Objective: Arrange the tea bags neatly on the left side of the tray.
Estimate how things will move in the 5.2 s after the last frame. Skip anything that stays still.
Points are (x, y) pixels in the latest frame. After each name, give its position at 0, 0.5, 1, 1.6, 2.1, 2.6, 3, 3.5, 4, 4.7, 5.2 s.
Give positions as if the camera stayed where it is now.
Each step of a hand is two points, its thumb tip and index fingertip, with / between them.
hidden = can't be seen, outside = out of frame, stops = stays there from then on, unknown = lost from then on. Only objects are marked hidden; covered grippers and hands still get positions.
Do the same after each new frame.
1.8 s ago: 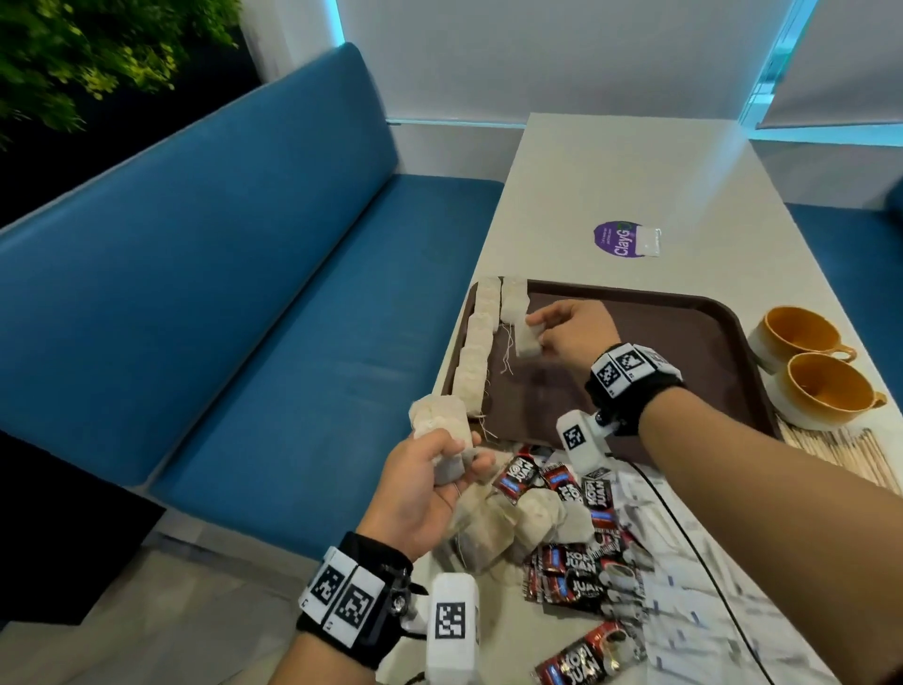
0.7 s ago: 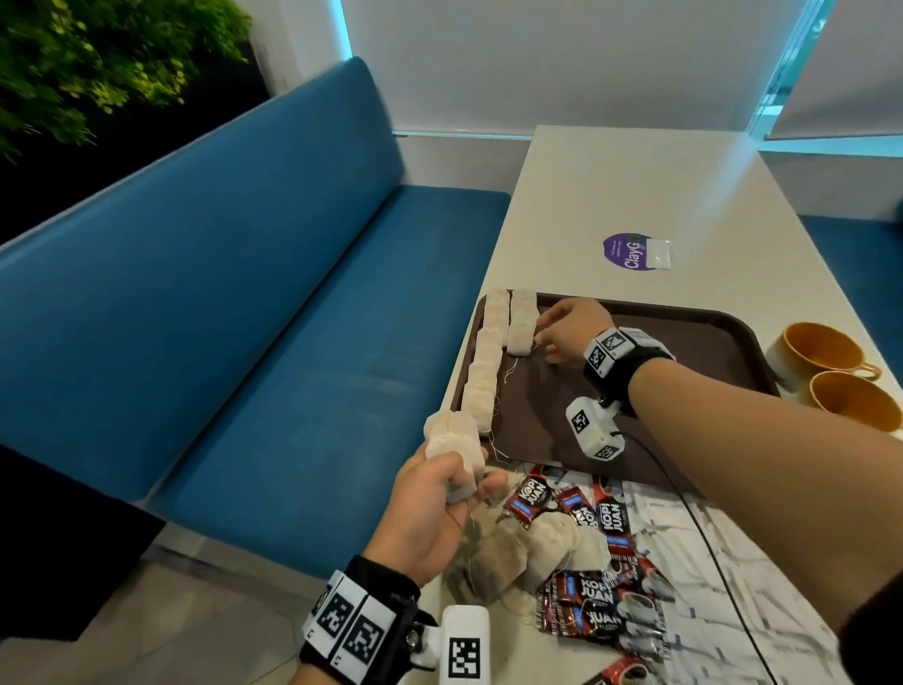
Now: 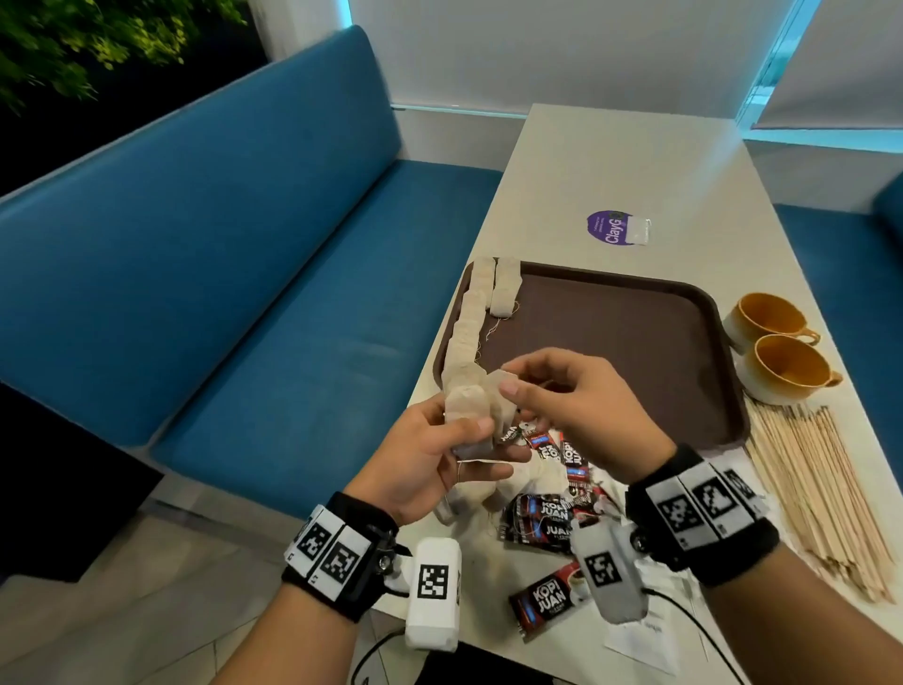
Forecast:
bunch of white tea bags: (466, 395) (461, 405) (455, 400) (436, 376) (437, 379) (433, 379) (432, 379) (429, 383) (438, 377) (470, 412) (459, 411)
white tea bag: (499, 394) (510, 391) (507, 407) (495, 339) (491, 321) (497, 307) stops
white tea bag: hidden hidden hidden hidden hidden hidden hidden hidden hidden (499, 433) (517, 423)
left hand: (494, 422)/(506, 406) (479, 430)/(498, 419) (495, 416)/(495, 403) (476, 379)/(468, 370) (469, 385)/(470, 379) (464, 386)/(464, 381) (462, 383)/(462, 380) (458, 389)/(456, 385) (454, 411)/(467, 385) (512, 451)/(519, 447) (512, 445)/(509, 429)
right hand: (504, 385)/(503, 377) (533, 379)/(531, 380) (517, 386)/(517, 383) (513, 352)/(507, 340) (507, 329)/(500, 321) (514, 304)/(516, 287) (520, 303)/(511, 308) (511, 310)/(508, 292) (509, 325)/(508, 303) (507, 419)/(510, 414) (534, 404)/(538, 408)

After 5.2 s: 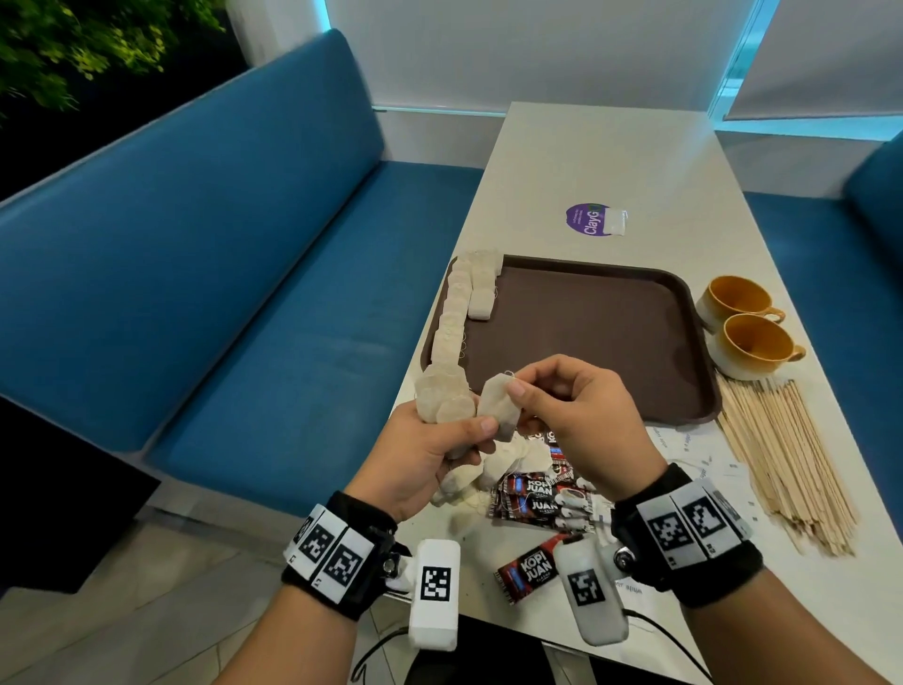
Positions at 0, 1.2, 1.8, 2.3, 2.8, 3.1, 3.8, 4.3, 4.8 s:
bunch of white tea bags: (443, 395) (420, 380) (418, 384) (414, 380) (412, 380) (411, 382) (419, 384) (417, 390) (434, 392)
white tea bag: (498, 404) (469, 313) (472, 308) stops
left hand: (494, 424)/(491, 410) (438, 398)/(450, 386) (435, 402)/(448, 388) (431, 399)/(445, 386) (433, 402)/(448, 389) (432, 403)/(448, 388) (438, 405)/(453, 390) (431, 412)/(449, 394) (450, 417)/(470, 405)
right hand: (513, 385)/(517, 389) (491, 329)/(477, 314) (492, 313)/(486, 315) (496, 307)/(491, 308) (491, 292)/(495, 290) (492, 294)/(489, 284) (490, 301)/(488, 284) (496, 325)/(511, 291) (471, 364)/(467, 348)

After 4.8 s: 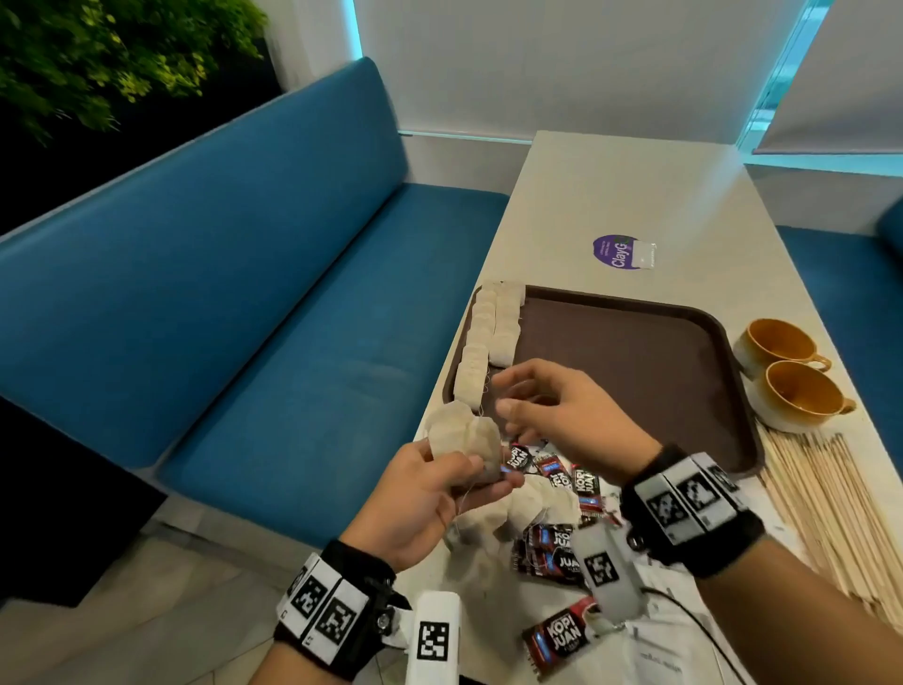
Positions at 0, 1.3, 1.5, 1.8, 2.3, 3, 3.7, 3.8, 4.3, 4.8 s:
bunch of white tea bags: (461, 435) (433, 437) (432, 436) (429, 436) (427, 437) (428, 433) (482, 458) (480, 464) (486, 457) (455, 444)
white tea bag: hidden (517, 380) (504, 364) (496, 363) (497, 359) (505, 352) stops
white tea bag: hidden hidden hidden hidden hidden hidden (528, 477) (545, 465) (535, 472) (500, 433)
left hand: (478, 464)/(498, 451) (454, 456)/(464, 440) (452, 464)/(463, 441) (449, 462)/(460, 438) (449, 462)/(461, 442) (453, 450)/(464, 440) (524, 481)/(537, 472) (513, 468)/(527, 479) (526, 468)/(528, 469) (487, 438)/(497, 441)
right hand: (501, 408)/(497, 390) (526, 386)/(519, 376) (519, 372)/(509, 361) (507, 369)/(501, 356) (495, 368)/(513, 346) (497, 355)/(508, 340) (535, 461)/(542, 467) (557, 444)/(561, 454) (543, 450)/(549, 455) (511, 456)/(504, 436)

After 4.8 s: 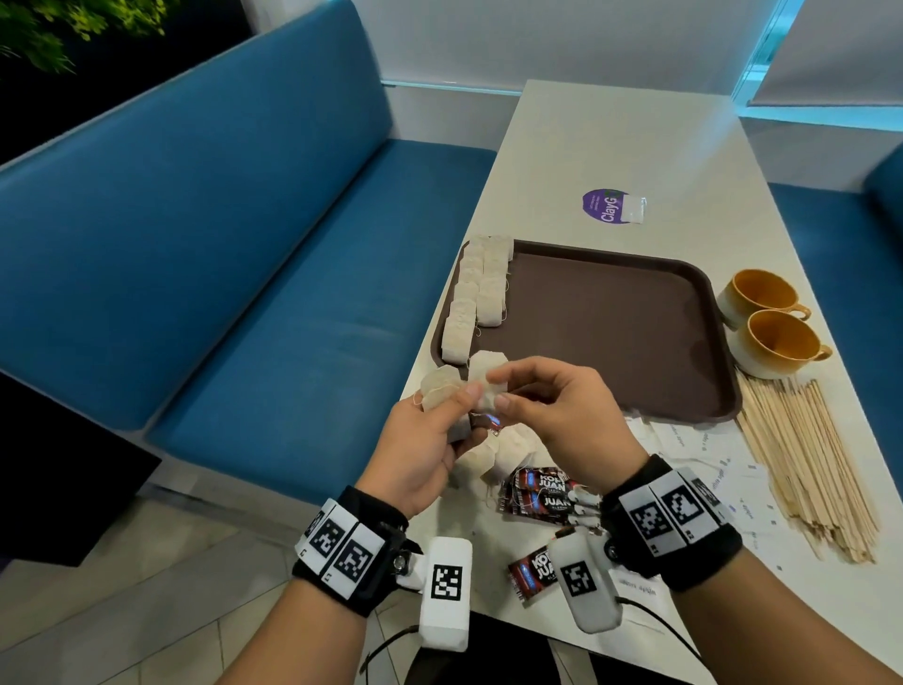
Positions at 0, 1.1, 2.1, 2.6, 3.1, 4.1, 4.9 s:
bunch of white tea bags: (443, 391) (421, 393) (473, 412) (424, 384) (443, 404) (522, 399) (432, 390)
white tea bag: (487, 377) (487, 321) stops
white tea bag: hidden hidden (513, 423) (534, 406) (590, 383) (622, 383) (512, 339)
left hand: (474, 384)/(484, 388) (436, 420)/(450, 395) (506, 435)/(511, 416) (447, 398)/(447, 402) (459, 416)/(474, 398) (516, 410)/(518, 405) (434, 390)/(446, 386)
right hand: (498, 402)/(491, 382) (489, 323)/(494, 315) (522, 406)/(529, 412) (546, 385)/(547, 389) (607, 361)/(607, 365) (635, 394)/(645, 383) (516, 350)/(520, 336)

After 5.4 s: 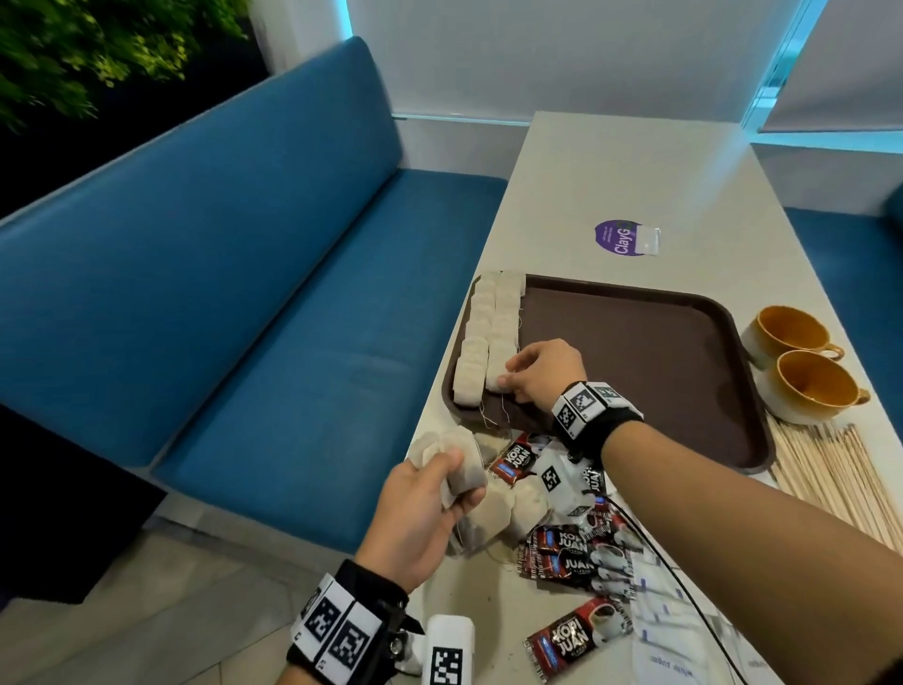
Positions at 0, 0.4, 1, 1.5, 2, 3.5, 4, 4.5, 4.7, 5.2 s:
bunch of white tea bags: (449, 455) (443, 458) (461, 471) (458, 480) (444, 479) (484, 462) hidden hidden hidden hidden
white tea bag: (498, 373) (499, 374) (517, 392) (517, 392) (517, 392) (517, 392) (517, 392) hidden hidden hidden
white tea bag: hidden hidden (518, 457) (547, 441) (511, 397) (502, 387) stops
white tea bag: hidden hidden hidden hidden hidden (517, 456) (539, 405) (496, 403) stops
white tea bag: hidden hidden hidden hidden hidden (492, 478) (476, 469) (451, 474) (448, 473) (444, 436)
left hand: (458, 452)/(467, 451) (458, 461)/(465, 458) (508, 483)/(504, 465) (473, 512)/(491, 472) (459, 481)/(470, 470) (511, 490)/(506, 458) (471, 477)/(485, 476) (448, 483)/(458, 480) (445, 484)/(455, 482) (439, 451)/(439, 445)
right hand: (495, 385)/(509, 375) (503, 376)/(516, 365) (527, 485)/(526, 469) (550, 468)/(543, 436) (519, 403)/(512, 390) (528, 487)/(528, 472) (534, 421)/(543, 403) (496, 411)/(502, 398) (493, 410)/(500, 401) (501, 387)/(498, 382)

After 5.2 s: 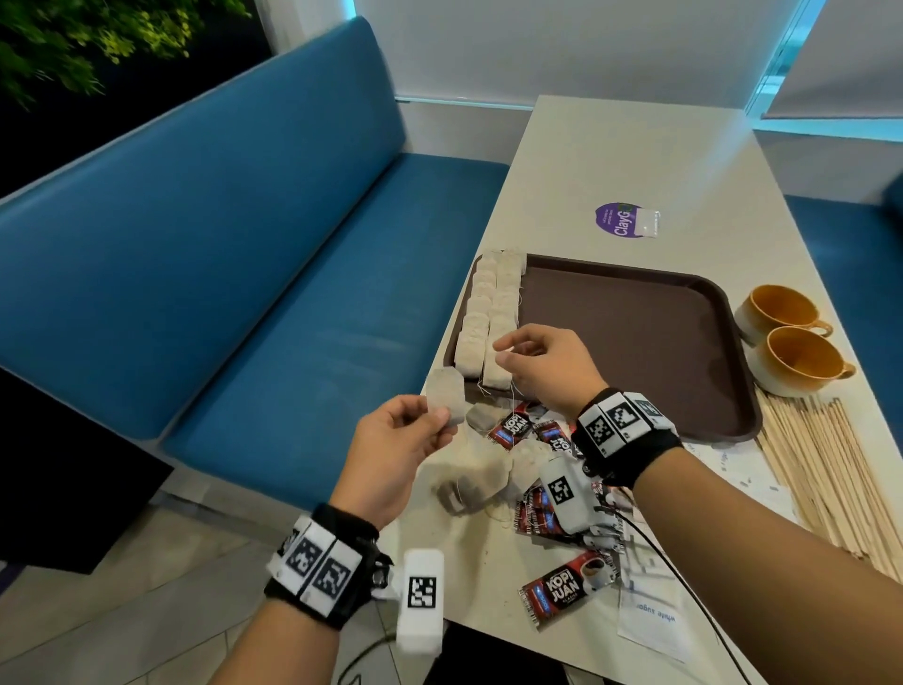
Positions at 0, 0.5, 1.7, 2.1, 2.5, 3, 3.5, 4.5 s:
white tea bag: (497, 370) (497, 370) (497, 370) (498, 365) (499, 355) stops
white tea bag: (446, 394) (476, 348) (472, 358) (474, 341) stops
left hand: (441, 414)/(441, 409) (460, 361)/(451, 354) (472, 388)/(475, 358) (489, 410)/(481, 373) (487, 391)/(481, 362) (487, 387)/(481, 356) (489, 407)/(482, 362) (488, 407)/(476, 356)
right hand: (500, 356)/(497, 352) (480, 353)/(485, 357) (495, 348)/(497, 346) (497, 380)/(502, 373) (494, 367)/(500, 360) (498, 356)/(504, 350) (484, 340)/(507, 328) (508, 357)/(497, 357)

